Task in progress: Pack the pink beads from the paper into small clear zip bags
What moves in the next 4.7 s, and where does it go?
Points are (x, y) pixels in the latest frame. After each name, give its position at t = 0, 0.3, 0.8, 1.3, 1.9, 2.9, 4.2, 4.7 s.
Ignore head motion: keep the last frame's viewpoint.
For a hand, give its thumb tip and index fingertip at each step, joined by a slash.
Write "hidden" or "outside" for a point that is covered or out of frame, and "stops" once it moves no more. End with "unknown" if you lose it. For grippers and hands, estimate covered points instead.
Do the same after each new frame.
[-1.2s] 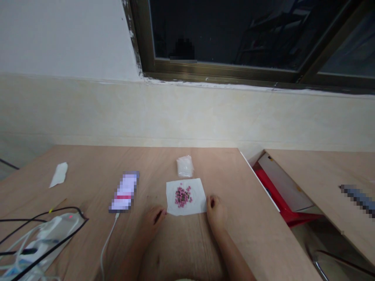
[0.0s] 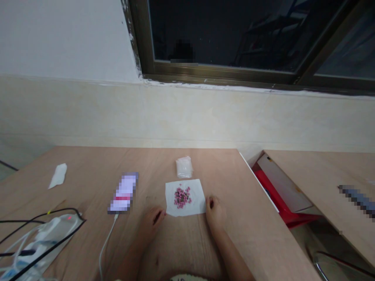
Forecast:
small clear zip bag: hidden hidden hidden hidden hidden (195, 160) (169, 221) (167, 221)
right hand: (209, 198)/(208, 204) (210, 199)/(208, 204) (209, 198)/(208, 205) (209, 198)/(208, 204) (206, 190)/(205, 192) (203, 165)/(201, 166) (167, 223)/(171, 229) (174, 224)/(175, 228)

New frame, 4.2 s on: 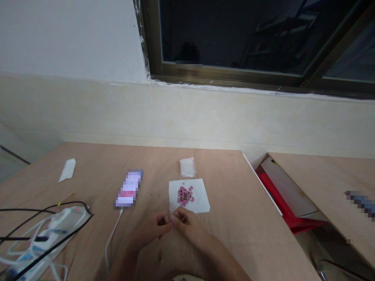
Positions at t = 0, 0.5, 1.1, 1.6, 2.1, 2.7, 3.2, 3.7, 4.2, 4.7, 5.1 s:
small clear zip bag: (172, 217) (171, 216) (173, 215) (162, 209) (163, 208) (166, 205) (165, 203) (166, 204) (166, 203) (173, 198) (173, 198)
left hand: (174, 223)/(165, 228) (166, 215)/(162, 221) (173, 223)/(176, 206) (169, 218)/(169, 201) (170, 216)/(168, 199) (173, 211)/(173, 196) (170, 210)/(170, 194) (174, 211)/(174, 196) (173, 210)/(173, 194) (173, 206)/(168, 192) (168, 205)/(168, 203)
right hand: (171, 218)/(175, 224) (177, 220)/(178, 224) (180, 211)/(182, 218) (193, 199)/(192, 198) (194, 197)/(192, 197) (185, 200)/(184, 198) (193, 200)/(192, 200) (185, 199)/(185, 197) (189, 198)/(187, 198) (183, 202)/(182, 203) (186, 198)/(185, 199)

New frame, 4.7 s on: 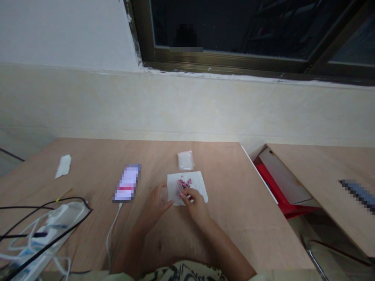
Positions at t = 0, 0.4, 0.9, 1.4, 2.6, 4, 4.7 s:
small clear zip bag: (172, 191) (171, 191) (166, 189) (172, 192) (168, 185) (172, 187) (168, 183)
left hand: (171, 199)/(166, 186) (166, 198)/(167, 197) (162, 194)/(162, 191) (166, 196)/(168, 193) (161, 188)/(165, 187) (165, 194)/(167, 190) (158, 187)/(165, 184)
right hand: (181, 195)/(180, 196) (184, 191)/(183, 192) (191, 184)/(190, 184) (186, 186)/(186, 185) (184, 177)/(183, 177) (190, 181)/(188, 181) (191, 181)/(189, 178)

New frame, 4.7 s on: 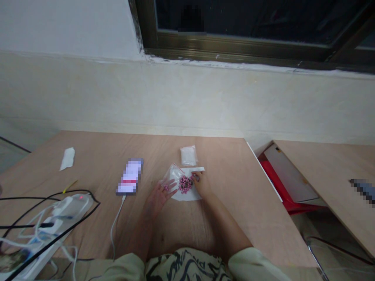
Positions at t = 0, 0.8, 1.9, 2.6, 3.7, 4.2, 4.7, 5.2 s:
small clear zip bag: (171, 179) (172, 180) (173, 178) (175, 183) (172, 181) (171, 182) (173, 184) (177, 187)
left hand: (160, 182)/(168, 179) (161, 185)/(168, 181) (167, 186)/(170, 181) (172, 197)/(171, 187) (162, 185)/(168, 183) (161, 186)/(167, 183) (164, 187)/(169, 184) (171, 189)/(174, 185)
right hand: (194, 177)/(191, 173) (197, 183)/(195, 180) (197, 183)/(197, 183) (193, 177)/(193, 178) (189, 184)/(189, 182) (190, 184)/(188, 184) (191, 180)/(190, 180) (190, 180)/(190, 180)

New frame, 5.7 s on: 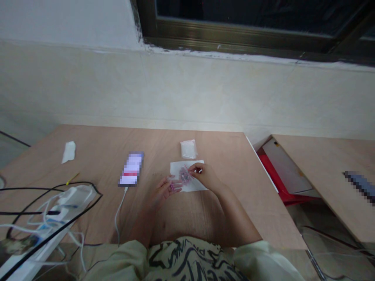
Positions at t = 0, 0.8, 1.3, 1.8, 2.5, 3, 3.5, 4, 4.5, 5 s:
small clear zip bag: (178, 178) (180, 177) (181, 176) (181, 177) (182, 177) (181, 176) (183, 184) (183, 184) (185, 188) (188, 189)
left hand: (172, 182)/(175, 177) (174, 188)/(174, 177) (176, 188)/(176, 175) (176, 189)/(175, 177) (176, 189)/(176, 178) (176, 185)/(175, 177) (176, 182)/(177, 182) (177, 182)/(178, 183) (179, 185)/(180, 189) (178, 179)/(180, 182)
right hand: (190, 172)/(188, 172) (191, 172)/(190, 172) (192, 171)/(190, 171) (191, 173)/(191, 172) (192, 173)/(191, 173) (188, 173)/(185, 171) (187, 181)/(188, 181) (185, 182)/(185, 184) (187, 182)/(188, 186) (192, 181)/(191, 187)

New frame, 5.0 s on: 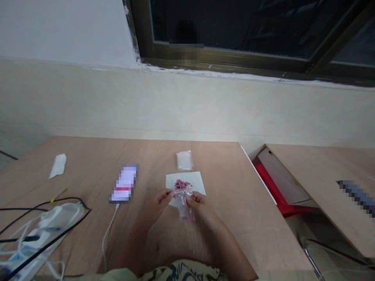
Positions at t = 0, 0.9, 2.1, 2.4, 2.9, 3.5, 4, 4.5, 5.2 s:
small clear zip bag: (184, 205) (221, 193) stops
small clear zip bag: hidden (184, 160) (185, 190) (181, 197) (173, 203) (169, 210) (169, 205) (160, 201) (162, 196)
left hand: (173, 194)/(175, 197) (167, 203)/(169, 207) (172, 198)/(174, 198) (171, 208)/(167, 212) (174, 211)/(169, 213) (165, 208)/(161, 210) (171, 214)/(174, 195) (168, 208)/(165, 194) (170, 202)/(167, 188)
right hand: (188, 196)/(187, 201) (194, 167)/(189, 160) (196, 189)/(194, 194) (187, 200)/(191, 198) (172, 205)/(177, 210) (177, 212)/(178, 215) (179, 199)/(180, 209) (193, 187)/(192, 185) (191, 191)/(190, 189)

